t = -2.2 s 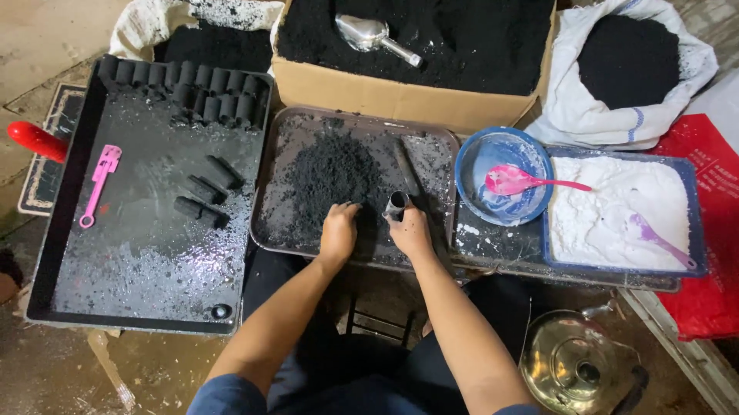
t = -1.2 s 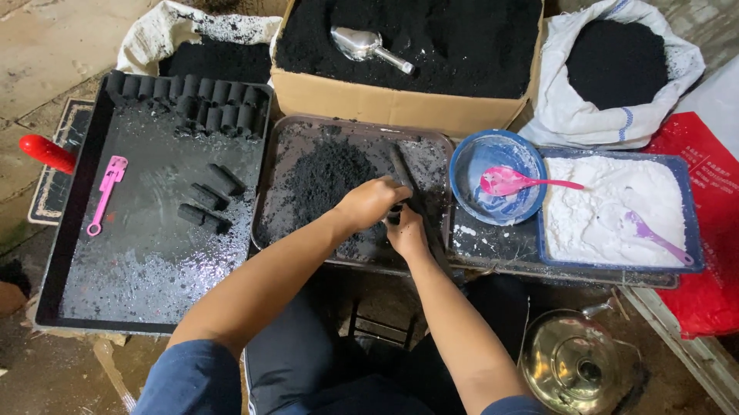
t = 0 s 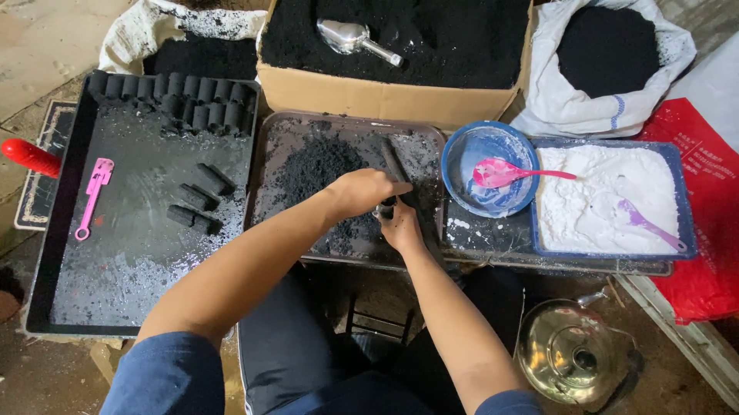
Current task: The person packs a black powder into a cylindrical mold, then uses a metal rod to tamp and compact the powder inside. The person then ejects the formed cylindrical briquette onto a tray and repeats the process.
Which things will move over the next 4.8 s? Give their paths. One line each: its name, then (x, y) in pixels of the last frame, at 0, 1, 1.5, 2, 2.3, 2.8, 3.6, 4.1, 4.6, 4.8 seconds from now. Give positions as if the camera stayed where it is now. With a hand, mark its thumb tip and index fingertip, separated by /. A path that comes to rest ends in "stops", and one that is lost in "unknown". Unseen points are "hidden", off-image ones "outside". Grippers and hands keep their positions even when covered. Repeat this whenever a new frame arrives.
left hand: (378, 190)/(406, 186) (355, 222)/(370, 196) (357, 241)/(365, 222) (341, 233)/(346, 228) (342, 210)/(349, 208) (379, 184)/(383, 186) (379, 186)/(380, 191) (381, 189)/(385, 194) (386, 188)/(395, 193) (386, 190)/(384, 196)

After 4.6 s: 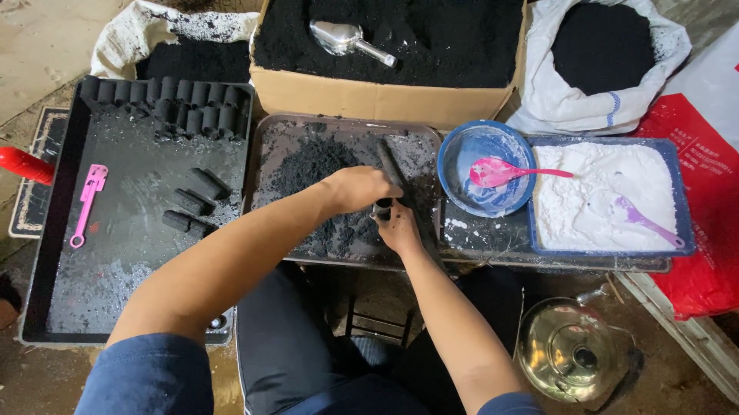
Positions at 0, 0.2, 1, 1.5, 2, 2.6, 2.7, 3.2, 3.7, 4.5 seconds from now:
left hand: (379, 189)/(389, 195) (380, 192)/(378, 197) (341, 197)/(349, 172) (350, 240)/(303, 221) (362, 254)/(354, 227) (350, 229)/(360, 220) (357, 219)/(369, 211) (369, 194)/(380, 195) (378, 190)/(382, 197) (373, 195)/(389, 177)

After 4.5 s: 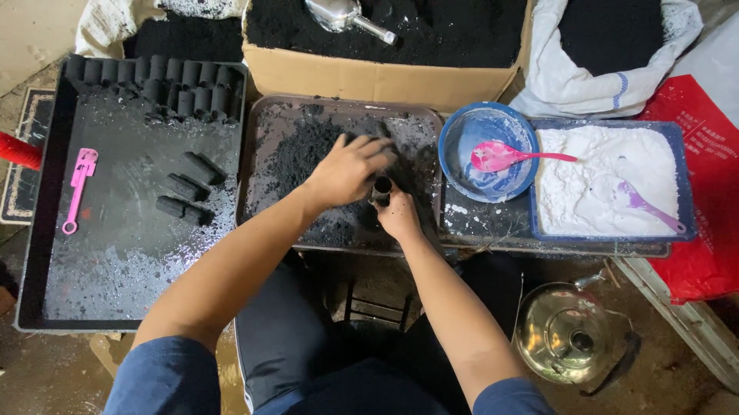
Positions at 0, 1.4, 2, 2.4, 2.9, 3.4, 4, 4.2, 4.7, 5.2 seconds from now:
left hand: (372, 179)/(389, 161) (342, 232)/(347, 224) (348, 181)/(352, 181) (369, 169)/(380, 169) (371, 174)/(381, 180) (372, 174)/(381, 180) (373, 173)/(376, 180) (374, 173)/(377, 180) (374, 180)/(394, 178) (376, 176)/(386, 167)

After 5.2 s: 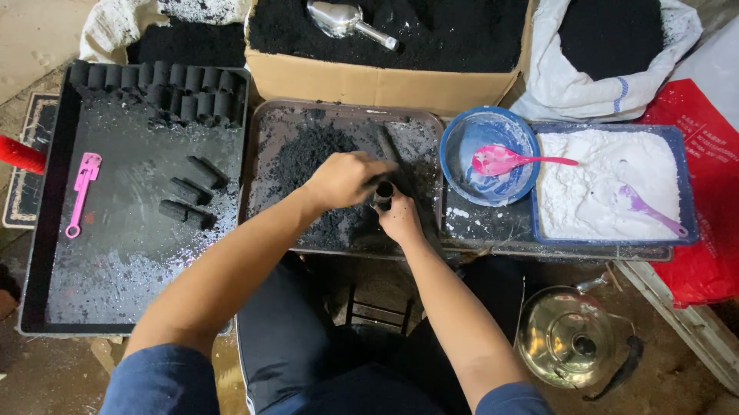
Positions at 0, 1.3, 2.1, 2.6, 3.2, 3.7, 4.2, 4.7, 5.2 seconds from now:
left hand: (378, 180)/(389, 172) (359, 240)/(360, 240) (346, 218)/(362, 187) (340, 226)/(352, 205) (333, 224)/(346, 209) (338, 204)/(348, 196) (371, 180)/(385, 179) (376, 177)/(379, 183) (382, 181)/(384, 186)
right hand: (376, 205)/(385, 189) (376, 202)/(383, 193) (373, 203)/(384, 206) (377, 204)/(385, 196) (376, 205)/(386, 193) (378, 206)/(385, 193) (378, 202)/(385, 190) (380, 201)/(386, 191) (377, 201)/(386, 201)

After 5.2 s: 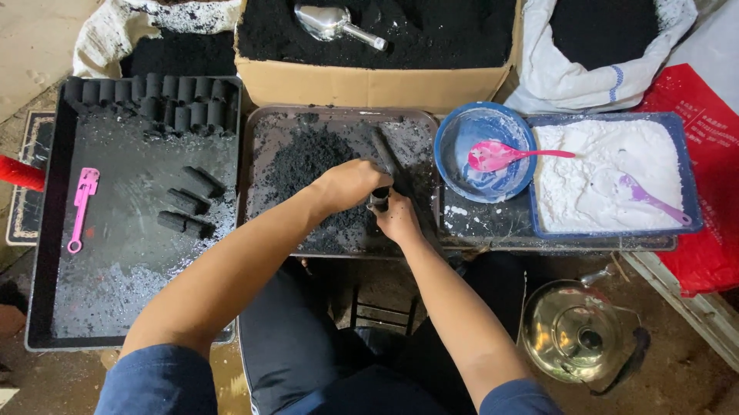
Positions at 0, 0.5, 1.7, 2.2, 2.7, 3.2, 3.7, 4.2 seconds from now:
left hand: (374, 183)/(377, 187) (367, 182)/(370, 188) (369, 183)/(408, 173) (367, 184)/(399, 165) (344, 232)/(352, 218) (343, 200)/(357, 195) (367, 179)/(381, 188) (375, 179)/(377, 189)
right hand: (372, 202)/(381, 202) (372, 203)/(382, 200) (375, 203)/(382, 189) (374, 206)/(381, 187) (371, 203)/(378, 194) (373, 204)/(377, 189) (371, 201)/(380, 192) (374, 203)/(380, 195)

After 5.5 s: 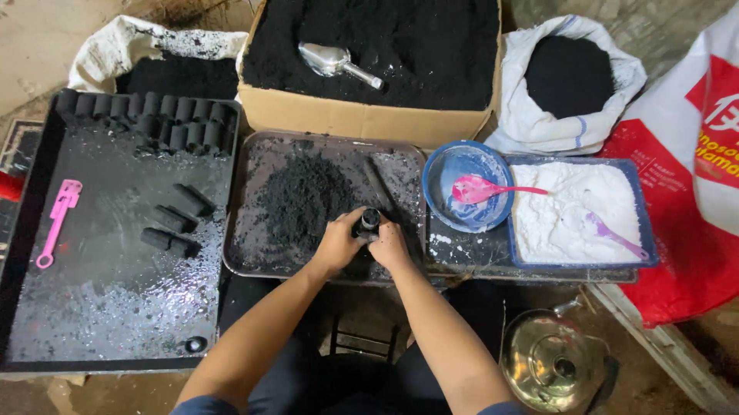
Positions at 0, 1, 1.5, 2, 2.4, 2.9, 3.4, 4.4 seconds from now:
right hand: (374, 236)/(373, 223) (359, 217)/(374, 212) (369, 221)/(378, 209) (372, 214)/(377, 211) (379, 213)/(383, 219) (374, 219)/(376, 224) (378, 211)/(380, 214) (378, 218)/(382, 217)

